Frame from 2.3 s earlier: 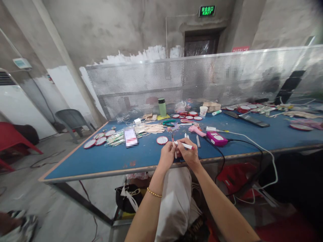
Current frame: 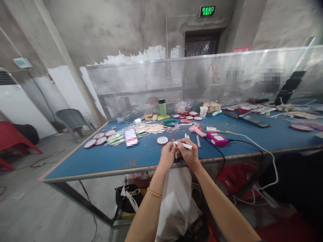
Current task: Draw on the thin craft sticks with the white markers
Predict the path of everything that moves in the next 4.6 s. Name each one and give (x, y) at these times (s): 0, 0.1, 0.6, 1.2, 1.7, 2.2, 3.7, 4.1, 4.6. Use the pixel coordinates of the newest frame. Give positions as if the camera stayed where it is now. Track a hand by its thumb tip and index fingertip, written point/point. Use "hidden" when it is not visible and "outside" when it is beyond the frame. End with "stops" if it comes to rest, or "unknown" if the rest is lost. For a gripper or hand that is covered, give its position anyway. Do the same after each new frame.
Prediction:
white marker with red tip: (184, 145) (184, 145) (185, 144) (184, 144) (185, 144) (185, 145) (183, 144) (188, 144) (207, 133)
right hand: (179, 142)/(177, 144) (179, 141)/(177, 144) (180, 141)/(178, 142) (180, 140)/(177, 141) (180, 141)/(178, 143) (180, 141)/(178, 143) (179, 141)/(176, 142) (183, 139)/(180, 139) (200, 133)/(200, 127)

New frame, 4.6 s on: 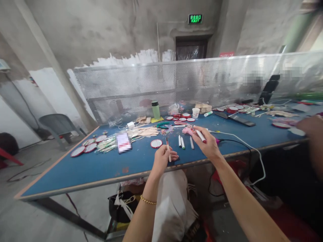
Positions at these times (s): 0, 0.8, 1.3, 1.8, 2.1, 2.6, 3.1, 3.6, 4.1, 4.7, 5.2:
white marker with red tip: (199, 134) (191, 138) (186, 141) stops
gray marker: (192, 143) (192, 143) (192, 143) (192, 143) (192, 143) (191, 144) (190, 146) (206, 141) (193, 142) (184, 149) (189, 148)
right hand: (193, 135)/(193, 128) (184, 140)/(185, 140) (192, 127)/(193, 130) (193, 139)/(193, 141) (193, 142)/(192, 144) (192, 144)/(192, 146) (191, 144)/(191, 146) (201, 139)/(198, 140) (186, 140)/(187, 143) (174, 145)/(172, 147) (175, 145)/(173, 146)

